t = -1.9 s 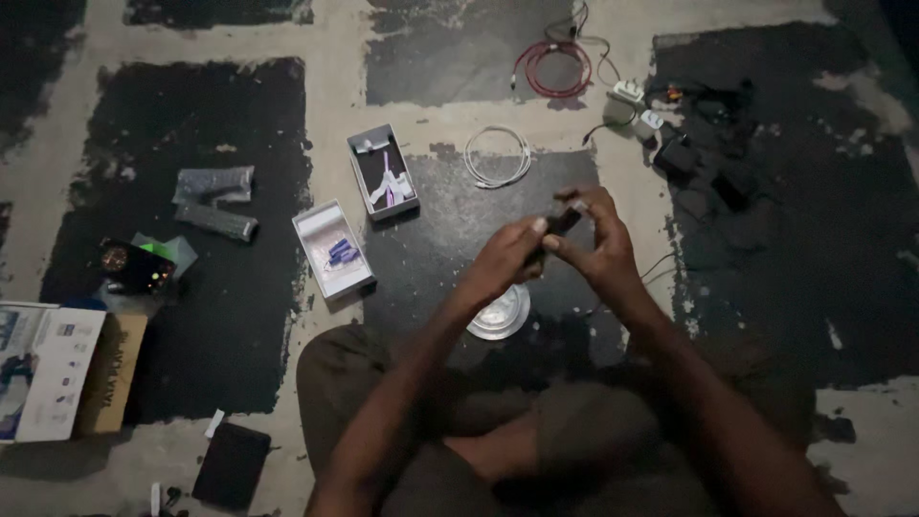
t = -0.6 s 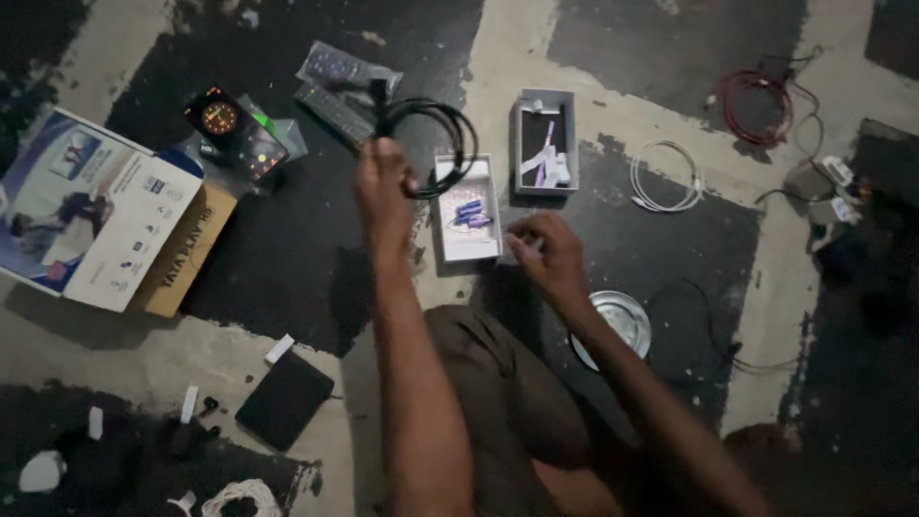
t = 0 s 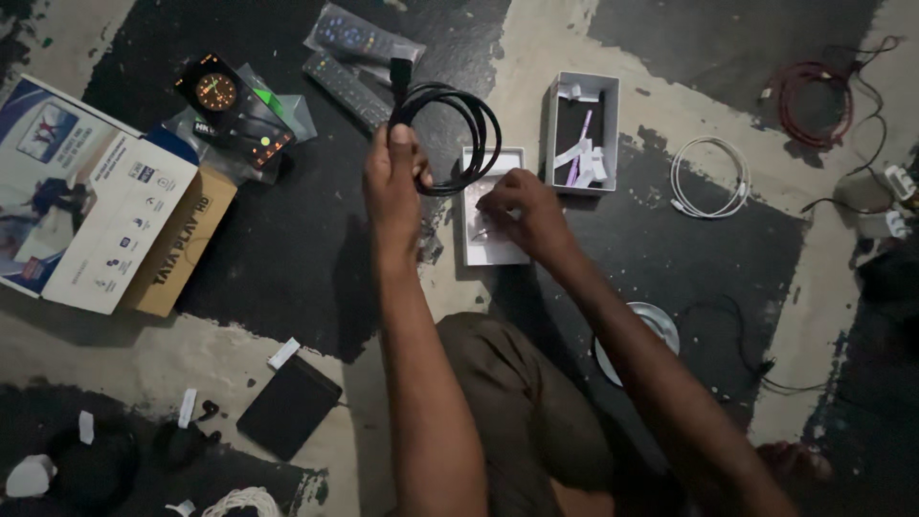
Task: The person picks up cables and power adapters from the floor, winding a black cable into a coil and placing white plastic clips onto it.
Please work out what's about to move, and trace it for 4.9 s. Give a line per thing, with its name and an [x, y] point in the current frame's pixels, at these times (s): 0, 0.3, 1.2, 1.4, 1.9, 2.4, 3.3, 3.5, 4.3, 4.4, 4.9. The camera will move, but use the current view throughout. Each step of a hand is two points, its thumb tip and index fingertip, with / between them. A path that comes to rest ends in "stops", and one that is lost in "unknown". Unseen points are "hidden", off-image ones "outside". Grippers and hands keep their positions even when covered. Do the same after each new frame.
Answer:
coiled black HDMI cable: [448, 136] [466, 141] [744, 351] [749, 343] [712, 384] [688, 377] [692, 386] [688, 389] [720, 339] [720, 337] [721, 346]
thin twist tie: [482, 215] [523, 202] [742, 333] [731, 324] hidden hidden hidden hidden hidden hidden hidden
left hand: [398, 125]/[417, 148] [419, 125]/[434, 148] [748, 325]/[740, 294] [760, 324]/[747, 272] [719, 323]/[714, 307] [721, 345]/[717, 332] [713, 350]/[721, 310] [714, 357]/[735, 290] [731, 349]/[727, 330] [728, 353]/[724, 333] [718, 350]/[721, 330]
right hand: [492, 217]/[485, 203] [539, 203]/[541, 195] [746, 349]/[750, 342] [734, 341]/[736, 334] [754, 358]/[776, 355] [742, 332]/[745, 323] [747, 356]/[757, 349] [736, 357]/[748, 352] [739, 343]/[747, 334] [741, 344]/[737, 334] [766, 360]/[779, 358]

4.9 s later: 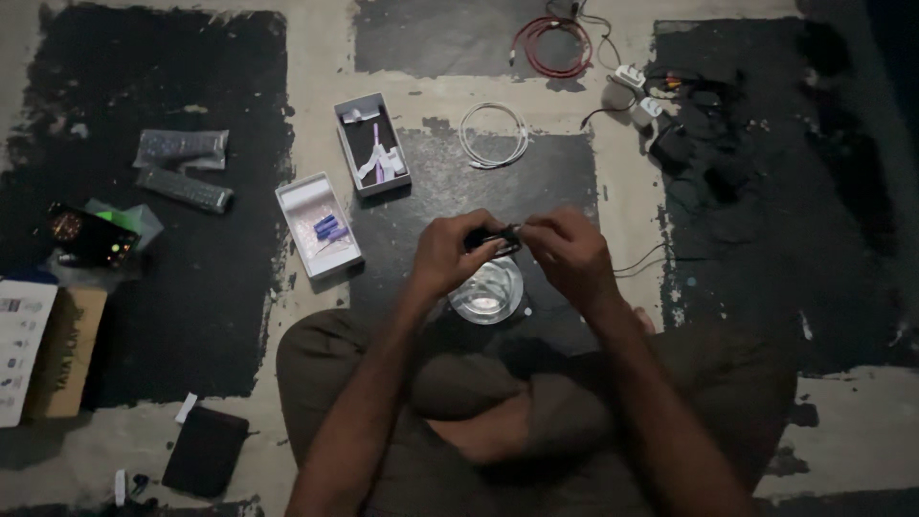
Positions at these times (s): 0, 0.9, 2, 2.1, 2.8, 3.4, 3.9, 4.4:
coiled black HDMI cable: [494, 240] [458, 210] [472, 202] [480, 199] [472, 220] [484, 222] [472, 222] [458, 198]
left hand: [502, 244]/[499, 227] [493, 236]/[499, 208] [499, 231]/[507, 199] [502, 230]/[510, 200] [490, 235]/[496, 195] [485, 217]/[478, 192] [445, 211]/[437, 195] [421, 183]/[412, 180]
right hand: [527, 234]/[525, 227] [513, 231]/[510, 229] [520, 230]/[518, 229] [524, 229]/[520, 232] [505, 240]/[507, 231] [532, 223]/[531, 229] [506, 233]/[508, 213] [503, 231]/[511, 210]

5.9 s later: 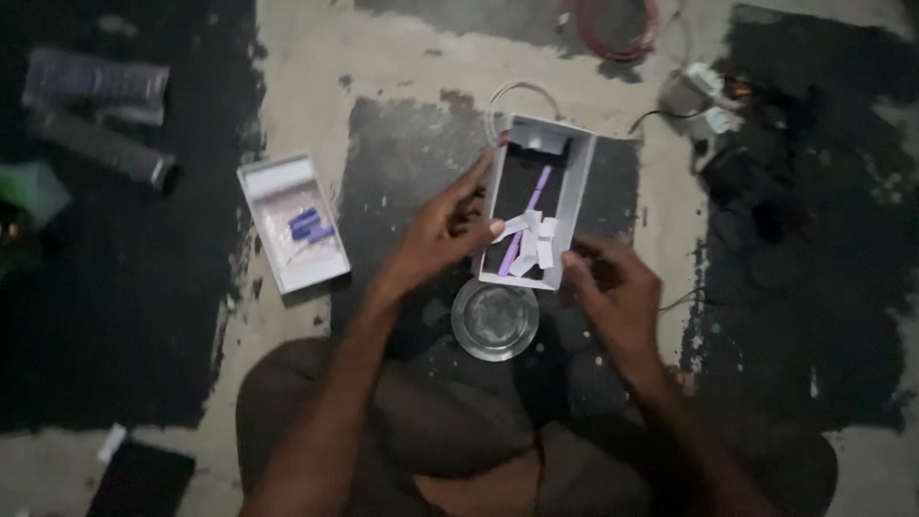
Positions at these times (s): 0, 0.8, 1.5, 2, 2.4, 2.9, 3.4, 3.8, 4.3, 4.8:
open box with purple pen and labels: [534, 204] [527, 220] [508, 214] [371, 122] [368, 131] [384, 151] stops
white label strip: hidden [521, 272] [524, 271] [530, 268] [531, 263] [546, 257] [547, 253] [546, 245] [527, 274] [517, 261]
left hand: [498, 228]/[484, 152] [494, 247]/[487, 172] [476, 235]/[471, 163] [355, 146]/[315, 107] [366, 141]/[322, 108] [553, 268]/[558, 226] [542, 262]/[549, 234] [534, 250]/[530, 220] [521, 252]/[499, 247] [522, 252]/[503, 247]
right hand: [565, 259]/[572, 238] [515, 292]/[522, 274] [547, 270]/[544, 269] [554, 272]/[550, 268] [553, 266]/[545, 266] [565, 261]/[555, 261] [577, 257]/[561, 265] [557, 266]/[564, 256] [541, 295]/[549, 283] [587, 343]/[584, 322]

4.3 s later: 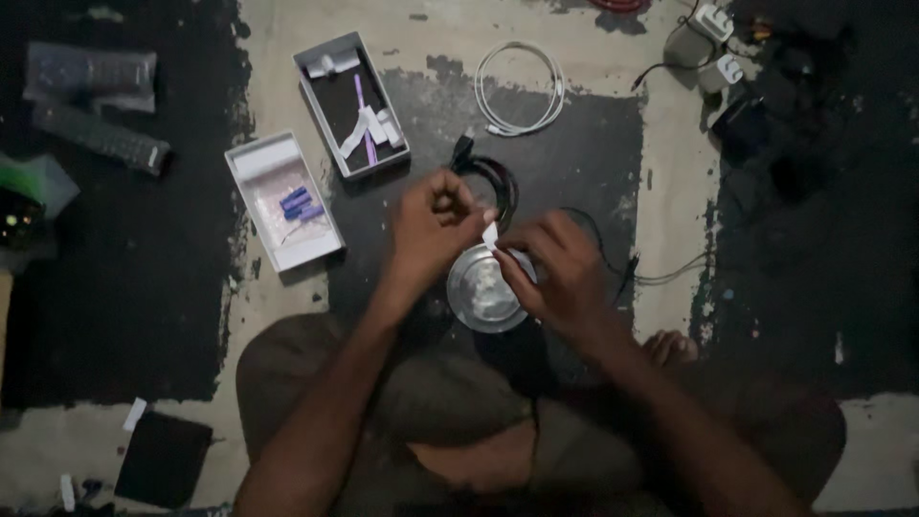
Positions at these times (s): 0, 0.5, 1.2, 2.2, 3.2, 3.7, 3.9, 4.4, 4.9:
white label strip: [491, 234] [483, 221] [475, 223] [491, 229] [489, 227] [489, 236] [501, 245] [498, 254] [507, 259]
left hand: [488, 212]/[466, 207] [489, 212]/[468, 206] [478, 200]/[475, 187] [492, 217]/[484, 198] [492, 223]/[490, 210] [500, 239]/[498, 221] [509, 250]/[508, 231] [481, 252]/[504, 210] [511, 260]/[516, 245]
right hand: [502, 255]/[508, 242] [557, 304]/[553, 283] [526, 325]/[505, 291] [518, 325]/[523, 297] [519, 323]/[517, 299] [527, 303]/[527, 288] [520, 293]/[531, 273] [549, 285]/[565, 258] [529, 294]/[542, 272]

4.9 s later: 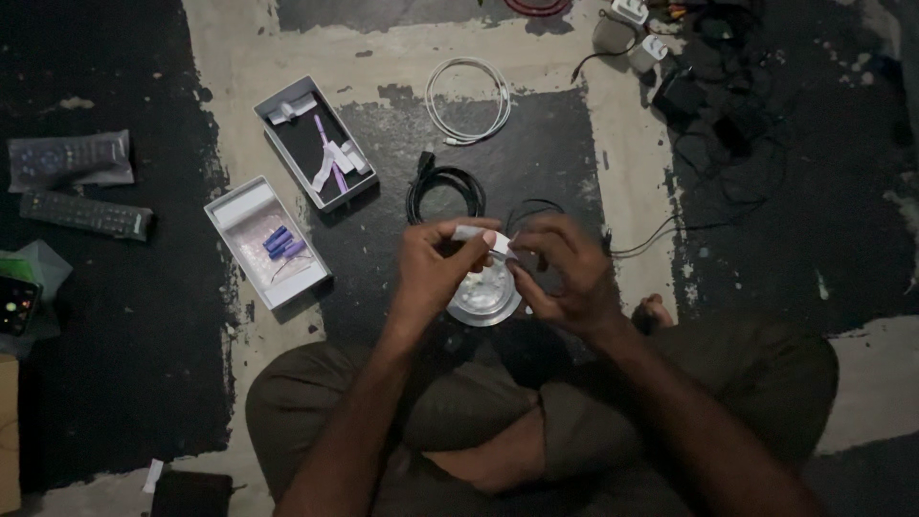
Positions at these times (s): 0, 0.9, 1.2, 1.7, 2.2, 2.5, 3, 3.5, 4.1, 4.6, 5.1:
white label strip: [485, 240] [499, 244] [502, 244] [500, 243] [498, 243] [499, 242] [498, 244] [489, 233] [465, 223] [430, 216] [434, 215]
left hand: [490, 240]/[492, 227] [500, 245]/[505, 232] [500, 243]/[503, 232] [499, 241]/[503, 229] [499, 242]/[502, 232] [497, 238]/[500, 228] [497, 243]/[501, 233] [484, 231]/[485, 217] [464, 218]/[450, 202] [426, 212]/[414, 200] [437, 212]/[431, 208]
right hand: [512, 268]/[518, 243] [516, 258]/[523, 249] [519, 257]/[529, 254] [519, 257]/[531, 251] [512, 266]/[513, 256] [518, 263]/[525, 259] [517, 256]/[525, 252] [506, 272]/[526, 261] [484, 271]/[501, 268] [494, 262]/[495, 258] [498, 209]/[494, 209]

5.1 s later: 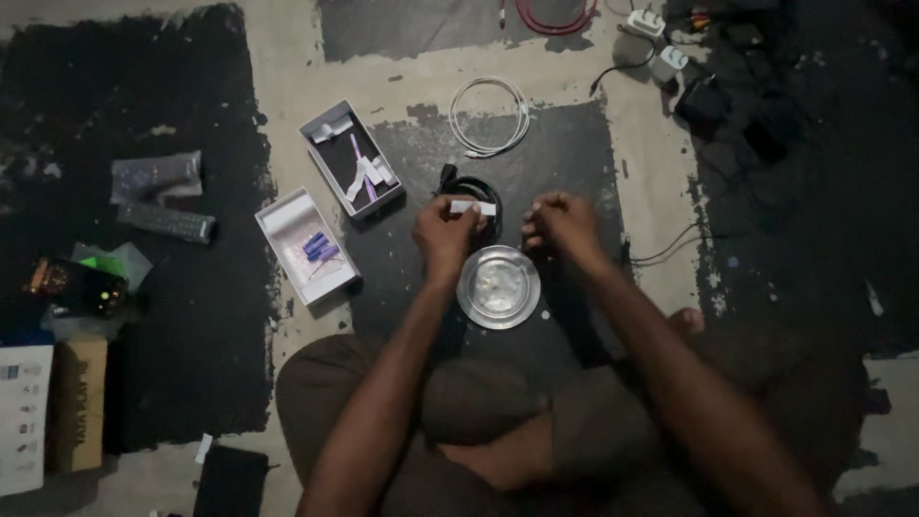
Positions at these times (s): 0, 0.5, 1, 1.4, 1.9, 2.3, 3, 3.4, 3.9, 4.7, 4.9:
white label strip: [474, 208] [480, 211] [487, 213] [487, 214] [492, 215] [498, 214] [509, 210] [521, 213] [522, 219] [525, 212] [521, 211]
left hand: [476, 205]/[471, 202] [483, 209]/[474, 210] [490, 211]/[484, 206] [489, 213]/[484, 207] [492, 217]/[484, 208] [497, 218]/[489, 207] [501, 221]/[499, 208] [487, 222]/[502, 205] [495, 214]/[487, 202] [498, 218]/[493, 206] [499, 221]/[493, 208]
right hand: [536, 203]/[533, 203] [522, 214]/[520, 208] [516, 215]/[519, 206] [513, 218]/[518, 206] [513, 220]/[518, 209] [513, 217]/[519, 202] [512, 216]/[519, 196] [507, 219]/[520, 196] [514, 221]/[524, 204] [518, 216]/[526, 198] [520, 212]/[522, 196]

